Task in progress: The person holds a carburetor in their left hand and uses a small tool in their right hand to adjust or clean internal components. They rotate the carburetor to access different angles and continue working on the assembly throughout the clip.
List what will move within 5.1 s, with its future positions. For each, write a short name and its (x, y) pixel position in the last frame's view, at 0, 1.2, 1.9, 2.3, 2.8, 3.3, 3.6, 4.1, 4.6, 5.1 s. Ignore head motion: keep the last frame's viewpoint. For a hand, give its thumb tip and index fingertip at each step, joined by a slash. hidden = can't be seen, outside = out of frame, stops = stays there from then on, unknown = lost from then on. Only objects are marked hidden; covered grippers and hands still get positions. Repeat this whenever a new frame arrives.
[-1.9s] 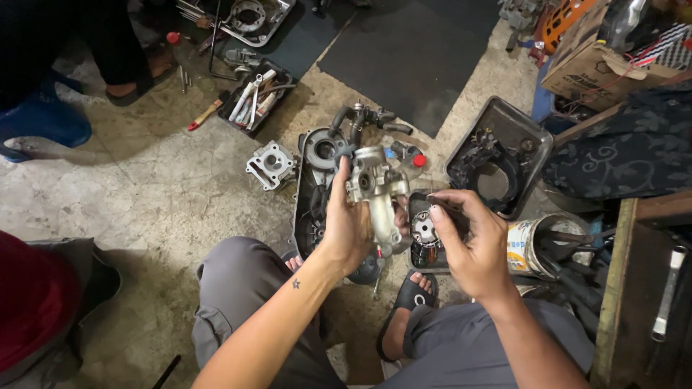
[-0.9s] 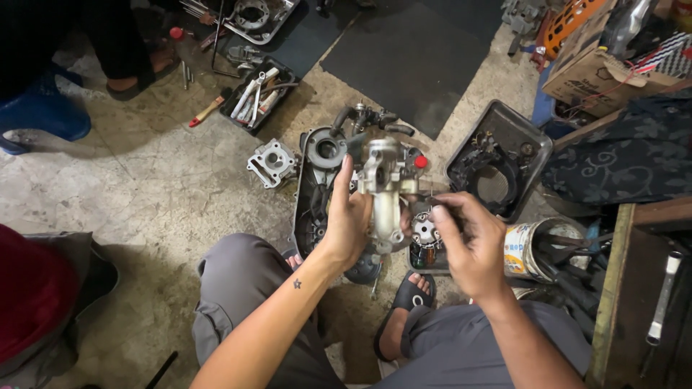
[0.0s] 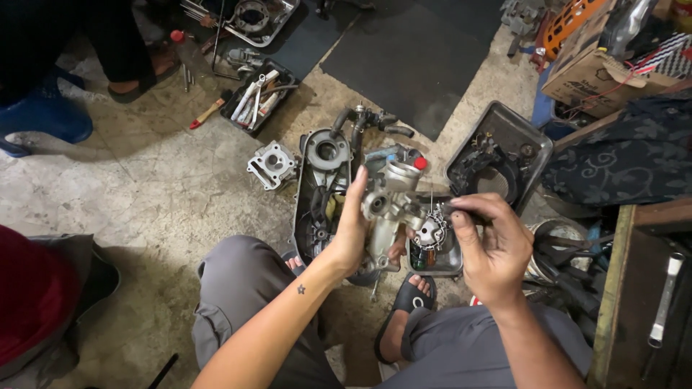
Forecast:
metal carburetor with intake pipe: (391, 205) (415, 192) (410, 201) (407, 201) (406, 203) (401, 204) (398, 198) (398, 198) (401, 205) (402, 205)
small dark abrasive strip: (458, 211) (467, 205) (472, 207) (464, 210) (465, 220) (482, 204) (477, 190) (486, 192) (475, 193) (472, 194)
left hand: (354, 172)/(417, 212) (425, 225)/(393, 241) (428, 232)/(400, 219) (420, 231)/(396, 221) (411, 228)/(392, 223) (408, 209)/(398, 227) (408, 201)/(396, 224) (409, 206)/(396, 228) (410, 211)/(398, 229) (408, 213)/(397, 227)
right hand: (457, 208)/(453, 204) (464, 205)/(461, 199) (462, 199)/(462, 195) (455, 211)/(454, 209) (449, 218)/(437, 221) (468, 208)/(465, 208) (449, 216)/(443, 218) (457, 211)/(452, 213) (449, 220)/(437, 222) (449, 223)/(435, 225)

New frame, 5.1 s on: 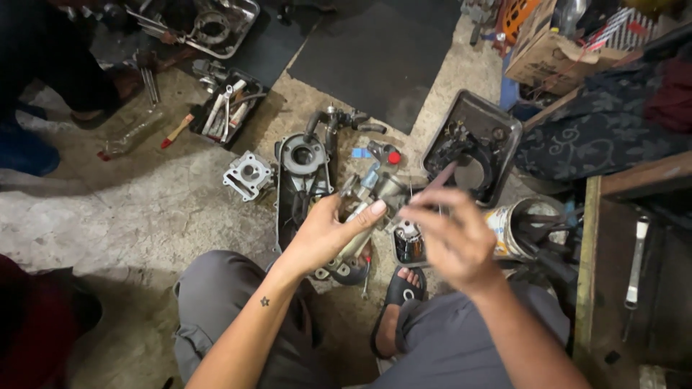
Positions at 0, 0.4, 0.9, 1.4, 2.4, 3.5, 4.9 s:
metal carburetor with intake pipe: (372, 201) (373, 198) (373, 199) (371, 198) (365, 189) (376, 198) (357, 190)
small dark abrasive strip: (435, 184) (436, 179) (436, 180) (433, 181) (424, 208) (423, 206) (447, 208)
left hand: (378, 209)/(370, 224) (375, 207)/(368, 221) (373, 204)/(366, 220) (371, 207)/(366, 219) (387, 201)/(362, 174) (403, 225)/(363, 173) (353, 186)/(363, 198)
right hand: (417, 214)/(403, 217) (417, 208)/(403, 210) (418, 209)/(403, 212) (414, 213)/(401, 215) (420, 206)/(418, 203) (421, 209)/(426, 212) (430, 203)/(431, 198)

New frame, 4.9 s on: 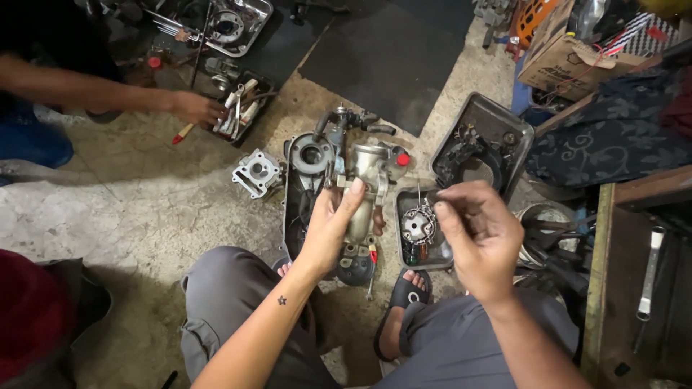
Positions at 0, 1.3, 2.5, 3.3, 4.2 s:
metal carburetor with intake pipe: (365, 189) (387, 198) (379, 200) (372, 195) (375, 200)
small dark abrasive strip: (456, 210) (449, 221) (417, 208) (420, 192) (406, 208)
left hand: (361, 185)/(371, 197) (415, 240)/(388, 204) (388, 206)/(372, 228) (386, 201)/(371, 224) (390, 207)/(374, 227)
right hand: (439, 204)/(440, 199) (422, 219)/(426, 217) (411, 218)/(401, 221) (432, 191)/(427, 191) (412, 212)/(395, 218)

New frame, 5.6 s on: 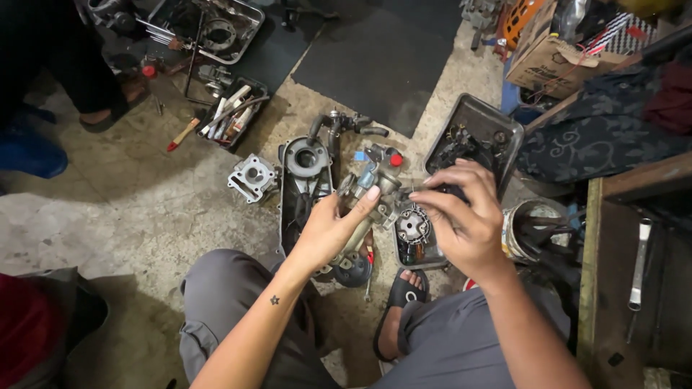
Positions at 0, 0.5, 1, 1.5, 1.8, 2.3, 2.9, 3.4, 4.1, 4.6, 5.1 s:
small dark abrasive strip: (411, 196) (398, 203) (397, 201) (398, 198) (397, 199) (394, 204) (397, 201) (400, 198) (396, 204) stops
left hand: (370, 192)/(370, 212) (366, 195)/(363, 224) (376, 198)/(371, 220) (380, 195)/(374, 224) (383, 191)/(376, 227) (378, 195)/(374, 223) (380, 195)/(374, 224) (375, 196)/(371, 217) (381, 195)/(373, 228) (380, 196)/(374, 227) (380, 199)/(377, 212)
right hand: (418, 196)/(413, 196) (402, 210)/(392, 211) (403, 211)/(394, 211) (404, 208)/(395, 209) (403, 208)/(395, 208) (397, 215)/(390, 213) (402, 212)/(392, 211) (403, 207)/(394, 206) (402, 209)/(392, 212) stops

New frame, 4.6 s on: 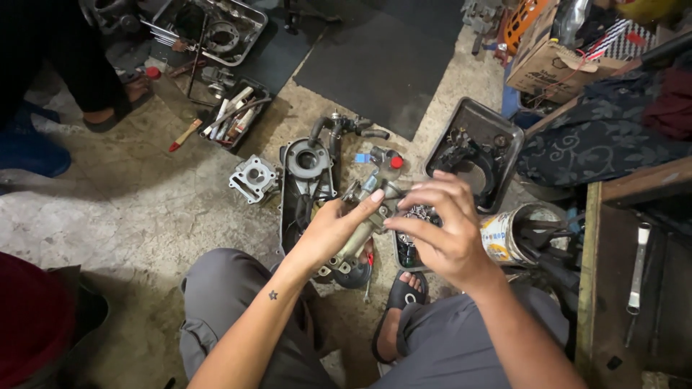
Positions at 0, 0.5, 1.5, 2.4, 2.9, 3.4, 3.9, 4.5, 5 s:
metal carburetor with intake pipe: (371, 200) (372, 202) (369, 198) (363, 185) stops
small dark abrasive strip: (395, 210) (396, 208) (410, 195) (426, 214) (413, 211) stops
left hand: (381, 197)/(374, 227) (381, 199)/(378, 213) (382, 193)/(379, 213) (378, 195)/(359, 190) (385, 206)/(347, 159) (391, 214)/(349, 162) (390, 212)/(351, 165) stops
right hand: (401, 215)/(391, 218) (402, 213)/(392, 216) (422, 191)/(416, 192) (409, 206)/(412, 195) (403, 213)/(407, 204) (412, 211)/(403, 197) stops

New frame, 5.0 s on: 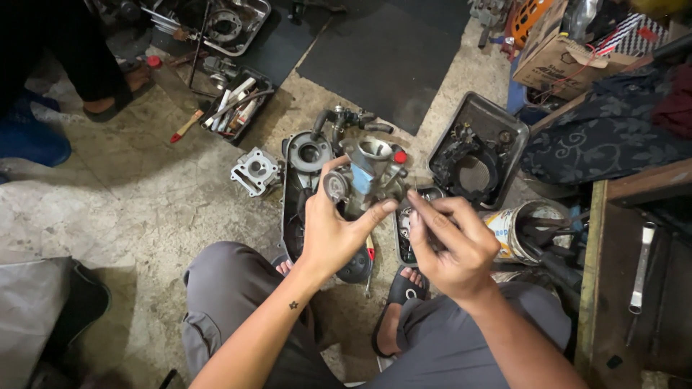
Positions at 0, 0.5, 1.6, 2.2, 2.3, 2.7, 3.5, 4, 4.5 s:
metal carburetor with intake pipe: (368, 176) (370, 180) (374, 181) (375, 182) (372, 179) (377, 184) (374, 182) (354, 175) (380, 188)
small dark abrasive strip: (418, 209) (418, 207) (416, 200) (417, 203) (422, 213) (417, 205) (416, 208) (439, 216) (440, 217)
left hand: (394, 205)/(355, 157) (396, 208)/(358, 160) (398, 211)/(360, 164) (399, 213)/(360, 164) (398, 211)/(359, 164) (400, 213)/(362, 166) (402, 209)/(364, 165) (365, 179)/(354, 181) (409, 211)/(374, 171)
right hand: (416, 210)/(407, 199) (418, 209)/(409, 197) (424, 207)/(411, 196) (423, 208)/(412, 200) (422, 210)/(411, 201) (419, 209)/(408, 200) (418, 210)/(406, 199) (425, 203)/(420, 195) (422, 201)/(428, 204)

